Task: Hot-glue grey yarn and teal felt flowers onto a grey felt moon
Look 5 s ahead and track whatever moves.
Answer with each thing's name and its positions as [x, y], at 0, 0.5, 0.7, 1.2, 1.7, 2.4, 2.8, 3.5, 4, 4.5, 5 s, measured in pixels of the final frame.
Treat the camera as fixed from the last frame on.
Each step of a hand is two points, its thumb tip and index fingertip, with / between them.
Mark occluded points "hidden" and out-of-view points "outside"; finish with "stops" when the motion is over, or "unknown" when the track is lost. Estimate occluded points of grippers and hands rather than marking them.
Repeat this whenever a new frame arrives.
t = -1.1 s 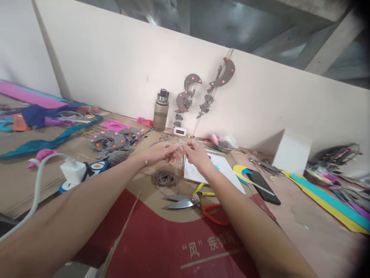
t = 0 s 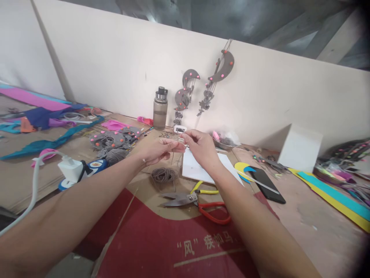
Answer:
grey yarn strand: [181, 145] [179, 145] [181, 144] [180, 138] [172, 138] [167, 138] [166, 139] [167, 138] [165, 139] [162, 141] [163, 141]
left hand: [179, 144]/[184, 147] [178, 154]/[180, 151] [180, 150]/[182, 150] [183, 122]/[184, 127] [170, 122]/[172, 125] [167, 123]/[165, 127] [164, 124]/[163, 127] [162, 126]/[161, 126] [163, 126]/[161, 124] [162, 124]/[159, 122] [160, 122]/[157, 121]

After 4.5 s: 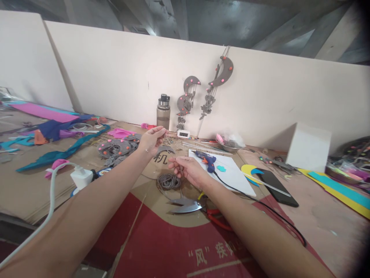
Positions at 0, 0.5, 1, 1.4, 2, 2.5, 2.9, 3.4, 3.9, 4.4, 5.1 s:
grey yarn strand: [168, 147] [168, 147] [170, 141] [180, 144] [175, 145] [174, 146] [181, 147] [179, 146] [176, 146] stops
left hand: [166, 130]/[164, 129] [165, 128]/[162, 128] [170, 129]/[166, 127] [186, 136]/[182, 134] [174, 131]/[172, 132] [172, 131]/[170, 133] [171, 131]/[177, 139] [177, 143]/[177, 138] [174, 145]/[176, 140] [172, 134]/[171, 136] [170, 132]/[171, 133]
right hand: [175, 158]/[169, 161] [174, 161]/[168, 162] [175, 158]/[177, 147] [179, 146]/[178, 140] [176, 151]/[175, 156] [177, 153]/[175, 157] [182, 149]/[180, 152] [184, 148]/[182, 151] [184, 149]/[180, 152] [186, 144]/[177, 153] [179, 154]/[177, 157]

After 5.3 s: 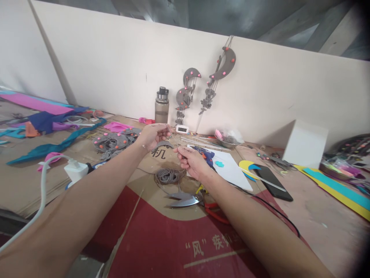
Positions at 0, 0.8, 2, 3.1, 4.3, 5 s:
grey yarn strand: [173, 141] [174, 142] [187, 143] stops
left hand: [168, 126]/[171, 128] [166, 127]/[169, 126] [186, 148]/[189, 143] [188, 137]/[187, 138] stops
right hand: [178, 148]/[175, 151] [179, 147]/[177, 151] [187, 141]/[189, 151] [189, 139]/[187, 140] [185, 137]/[188, 132] [191, 135]/[191, 132]

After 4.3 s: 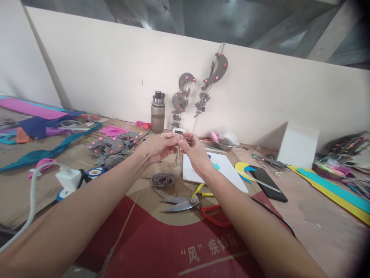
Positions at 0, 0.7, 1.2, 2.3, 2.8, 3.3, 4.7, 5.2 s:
grey yarn strand: [179, 150] [181, 148] [183, 148] [180, 145] [177, 139] [176, 144] [169, 142] [169, 142]
left hand: [180, 139]/[182, 142] [182, 139]/[183, 141] [184, 142]/[185, 144] [178, 134]/[179, 134] [171, 126]/[173, 128] [177, 129]/[178, 131] [164, 121]/[163, 124] [166, 125]/[165, 127]
right hand: [180, 141]/[183, 135] [186, 139]/[186, 136] [186, 139]/[185, 141] [187, 133]/[182, 134] [181, 137]/[173, 147] [179, 137]/[173, 139] [175, 149]/[172, 154] [177, 149]/[173, 151]

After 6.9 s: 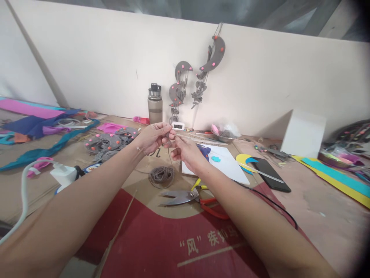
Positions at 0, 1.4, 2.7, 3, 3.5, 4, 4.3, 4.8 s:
grey yarn strand: [171, 142] [173, 137] [177, 138] [170, 138] [164, 136] [166, 130] [166, 131] [169, 135]
scissors with red and yellow handles: [195, 195] [195, 195] [195, 195] [195, 195] [199, 188] [179, 156] [177, 152] [178, 153]
left hand: [172, 127]/[172, 131] [165, 127]/[167, 129] unknown
right hand: [175, 135]/[170, 138] [179, 140]/[177, 145] [191, 147]/[188, 151] [225, 210]/[199, 195] [213, 198]/[195, 179] [174, 161]/[167, 166] [171, 157]/[166, 164] [173, 155]/[168, 163]

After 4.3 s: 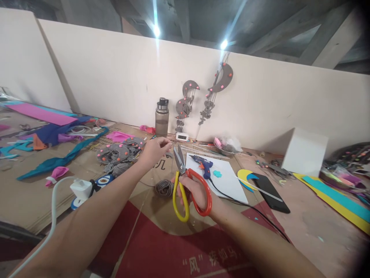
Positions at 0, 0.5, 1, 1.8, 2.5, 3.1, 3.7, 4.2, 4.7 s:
left hand: [172, 144]/[171, 146] [174, 147]/[174, 148] [174, 146]/[174, 147] [176, 148]/[175, 149] [176, 148]/[176, 150] [175, 146]/[175, 149] [176, 147]/[176, 149] [176, 147]/[176, 150] [177, 149]/[177, 152]
right hand: [179, 178]/[173, 183] [180, 174]/[174, 181] [180, 174]/[174, 182] [180, 174]/[175, 182] [179, 176]/[177, 182] [180, 181]/[174, 178] [178, 179]/[173, 178] [179, 179]/[173, 180] [180, 174]/[180, 187]

